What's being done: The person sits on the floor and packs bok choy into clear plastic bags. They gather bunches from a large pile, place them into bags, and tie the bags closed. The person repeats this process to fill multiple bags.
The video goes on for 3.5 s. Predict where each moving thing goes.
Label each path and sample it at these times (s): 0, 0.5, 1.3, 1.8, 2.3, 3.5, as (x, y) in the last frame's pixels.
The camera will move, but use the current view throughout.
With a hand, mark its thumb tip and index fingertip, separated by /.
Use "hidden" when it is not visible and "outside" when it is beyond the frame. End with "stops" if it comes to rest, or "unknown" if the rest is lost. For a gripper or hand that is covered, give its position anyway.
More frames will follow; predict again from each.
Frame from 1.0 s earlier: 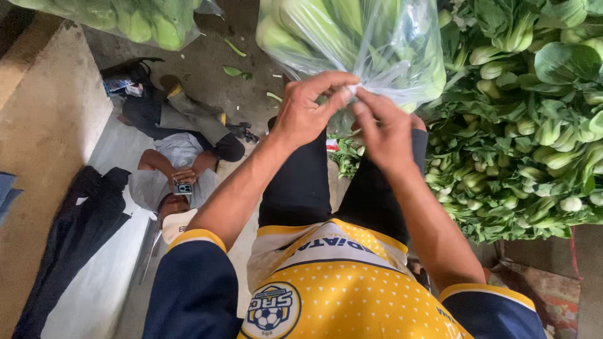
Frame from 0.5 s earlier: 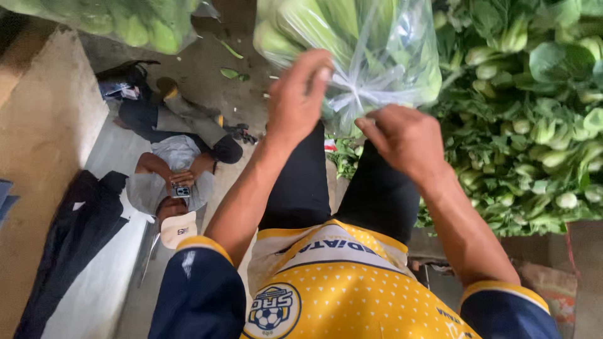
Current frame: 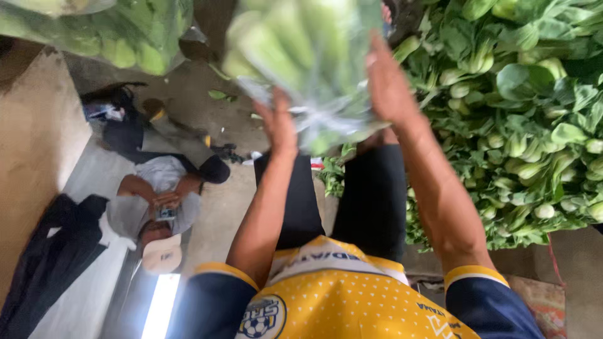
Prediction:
clear plastic bag of bok choy: (303, 66) (248, 59) (253, 64) (261, 50) (270, 32) outside
right hand: (370, 60)/(374, 35) (278, 56)/(260, 27) (333, 80)/(322, 64) unknown

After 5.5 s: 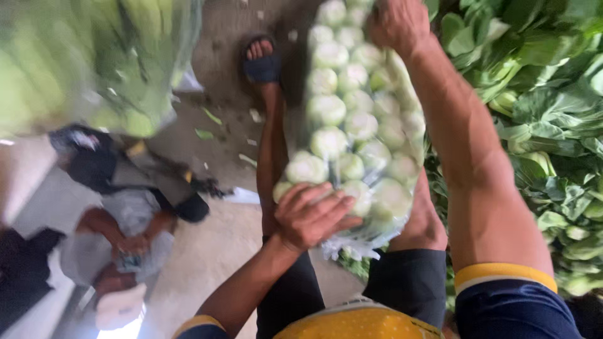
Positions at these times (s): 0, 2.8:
clear plastic bag of bok choy: (356, 118) (366, 190)
left hand: (362, 221)/(354, 200) (362, 290)/(361, 279)
right hand: (372, 5)/(379, 9) (411, 157)/(399, 141)

